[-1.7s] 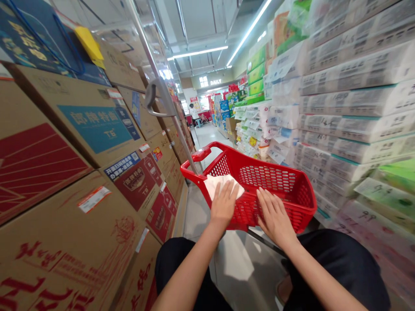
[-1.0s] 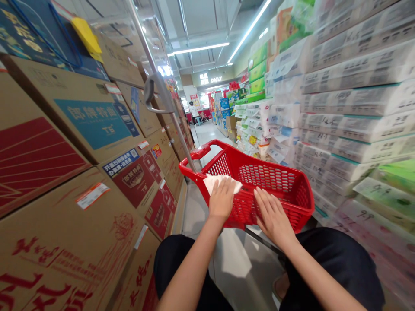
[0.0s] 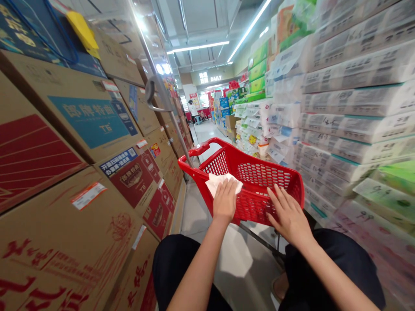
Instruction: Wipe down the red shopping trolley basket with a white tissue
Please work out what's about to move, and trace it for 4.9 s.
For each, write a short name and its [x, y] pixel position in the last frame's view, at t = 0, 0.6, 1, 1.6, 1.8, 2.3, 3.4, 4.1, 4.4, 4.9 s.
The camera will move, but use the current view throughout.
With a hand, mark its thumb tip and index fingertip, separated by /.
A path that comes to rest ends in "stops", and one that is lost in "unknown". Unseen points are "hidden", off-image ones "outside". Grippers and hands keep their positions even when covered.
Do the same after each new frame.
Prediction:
red shopping trolley: [244, 184] [238, 182] [239, 182] [239, 183] [237, 183] [232, 185] [235, 184] [239, 182] stops
white tissue: [224, 184] [231, 189] [230, 189] [232, 195] [221, 190] [228, 197] [220, 195] [222, 199] [215, 201] [215, 202]
left hand: [236, 194]/[239, 182] [243, 200]/[246, 188] [241, 199]/[244, 187] [241, 207]/[246, 194] [234, 200]/[237, 188] [239, 206]/[243, 193] [228, 206]/[231, 193] [229, 211]/[234, 197] [224, 217]/[228, 200] [224, 218]/[228, 201]
right hand: [269, 211]/[267, 190] [264, 219]/[263, 196] [262, 223]/[261, 199] [255, 229]/[254, 205] [259, 229]/[258, 204] [252, 231]/[252, 204] [237, 229]/[241, 201] [239, 228]/[239, 201] [236, 228]/[232, 202] [236, 232]/[234, 204]

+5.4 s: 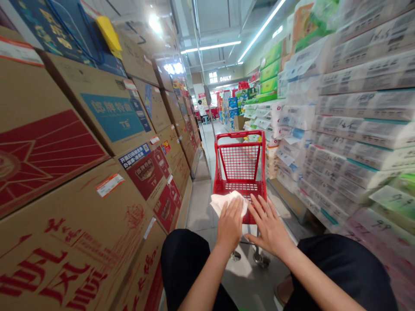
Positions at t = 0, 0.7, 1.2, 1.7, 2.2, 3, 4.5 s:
red shopping trolley: [241, 179] [237, 178] [237, 180] [242, 180] [258, 178] [274, 181] [278, 183]
white tissue: [229, 203] [210, 201] [218, 202] [208, 198] [225, 203] [216, 201] [217, 198]
left hand: [238, 215]/[243, 199] [223, 211]/[226, 195] [229, 213]/[234, 197] [217, 204]/[221, 192] [234, 213]/[236, 199] [225, 211]/[226, 196] [228, 205]/[228, 189]
right hand: [247, 231]/[247, 202] [251, 222]/[250, 196] [256, 227]/[250, 204] [241, 234]/[237, 208] [246, 226]/[242, 198] [244, 225]/[240, 198] [249, 215]/[248, 191]

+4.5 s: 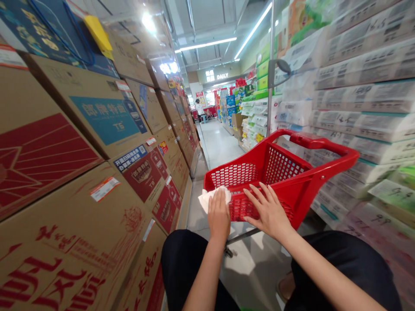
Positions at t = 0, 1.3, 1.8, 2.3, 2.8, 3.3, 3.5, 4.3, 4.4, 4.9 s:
red shopping trolley: [276, 181] [269, 182] [264, 183] [260, 183] [257, 184] [255, 184] [255, 184] [249, 186] stops
white tissue: [215, 198] [230, 193] [234, 191] [242, 189] [241, 191] [250, 187] [243, 188] [252, 185] [243, 186] [249, 185]
left hand: [226, 204]/[225, 189] [239, 206]/[243, 189] [243, 201]/[246, 186] [253, 197]/[254, 182] [250, 199]/[252, 183] [259, 200]/[262, 182] [253, 198]/[256, 181] [260, 195]/[264, 178] [255, 194]/[257, 178] [262, 192]/[264, 177]
right hand: [247, 214]/[246, 190] [255, 215]/[253, 188] [258, 211]/[256, 184] [261, 207]/[261, 182] [260, 213]/[259, 186] [273, 203]/[274, 178] [274, 205]/[275, 178] [269, 204]/[275, 174] [269, 203]/[276, 173] [270, 200]/[275, 172]

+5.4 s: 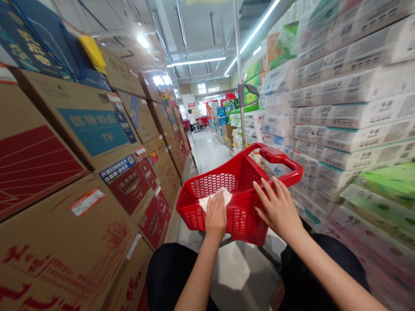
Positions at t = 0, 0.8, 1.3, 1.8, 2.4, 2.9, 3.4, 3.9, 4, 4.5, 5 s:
red shopping trolley: [238, 193] [241, 190] [242, 190] [243, 189] [244, 190] [244, 191] [244, 189] [247, 187] [248, 188] [251, 188] [253, 187]
white tissue: [215, 199] [222, 199] [217, 200] [201, 204] [209, 204] [222, 198] [201, 204] [219, 198] [212, 200] [220, 203] [230, 201]
left hand: [224, 206]/[227, 191] [232, 208]/[233, 192] [227, 207]/[227, 192] [214, 206]/[214, 194] [220, 206]/[220, 194] [233, 206]/[233, 192] [213, 205]/[213, 195] [228, 207]/[229, 192] [222, 208]/[222, 194] [227, 211]/[228, 197] [238, 213]/[241, 196]
right hand: [256, 208]/[257, 183] [250, 207]/[248, 187] [249, 209]/[247, 188] [248, 210]/[248, 189] [248, 210]/[248, 187] [239, 212]/[237, 190] [243, 210]/[239, 188] [240, 213]/[236, 191] [241, 213]/[236, 191] [249, 213]/[244, 192] [252, 211]/[249, 191]

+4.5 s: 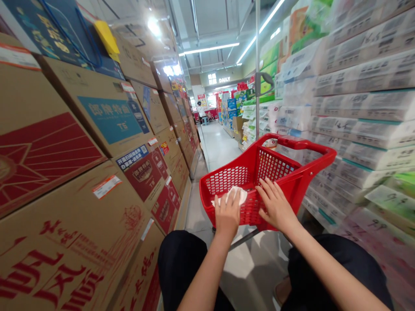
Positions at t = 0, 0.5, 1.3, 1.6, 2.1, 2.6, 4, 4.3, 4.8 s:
red shopping trolley: [263, 182] [265, 181] [266, 179] [267, 179] [268, 181] [270, 182] [247, 183] [248, 181] [250, 181]
white tissue: [230, 196] [241, 195] [227, 198] [233, 200] [237, 203] [235, 207] [213, 204] [234, 211] [219, 201]
left hand: [237, 204]/[239, 190] [249, 207]/[252, 191] [231, 206]/[237, 193] [237, 207]/[242, 193] [240, 210]/[247, 196] [236, 216]/[243, 202] [213, 216]/[220, 199] [238, 223]/[245, 208] [223, 215]/[231, 198]
right hand: [260, 208]/[256, 187] [263, 206]/[261, 186] [251, 211]/[247, 189] [251, 211]/[252, 190] [260, 211]/[259, 190] [269, 211]/[262, 190] [255, 214]/[246, 193] [253, 218]/[249, 193] [254, 224]/[250, 199]

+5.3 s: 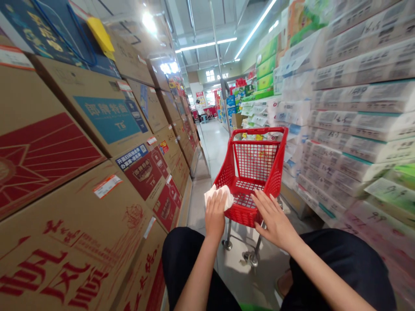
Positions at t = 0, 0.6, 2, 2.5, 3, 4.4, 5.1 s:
white tissue: [219, 198] [222, 198] [254, 208] [234, 200] [244, 204] [250, 204] [212, 176]
left hand: [222, 209]/[229, 193] [222, 209]/[230, 194] [260, 220]/[265, 205] [236, 211]/[244, 200] [244, 213]/[253, 203] [255, 215]/[265, 207] [214, 185]/[217, 169]
right hand: [259, 220]/[253, 196] [264, 220]/[256, 198] [266, 224]/[270, 198] [272, 218]/[272, 194] [266, 223]/[263, 199] [277, 218]/[272, 197] [278, 218]/[272, 197]

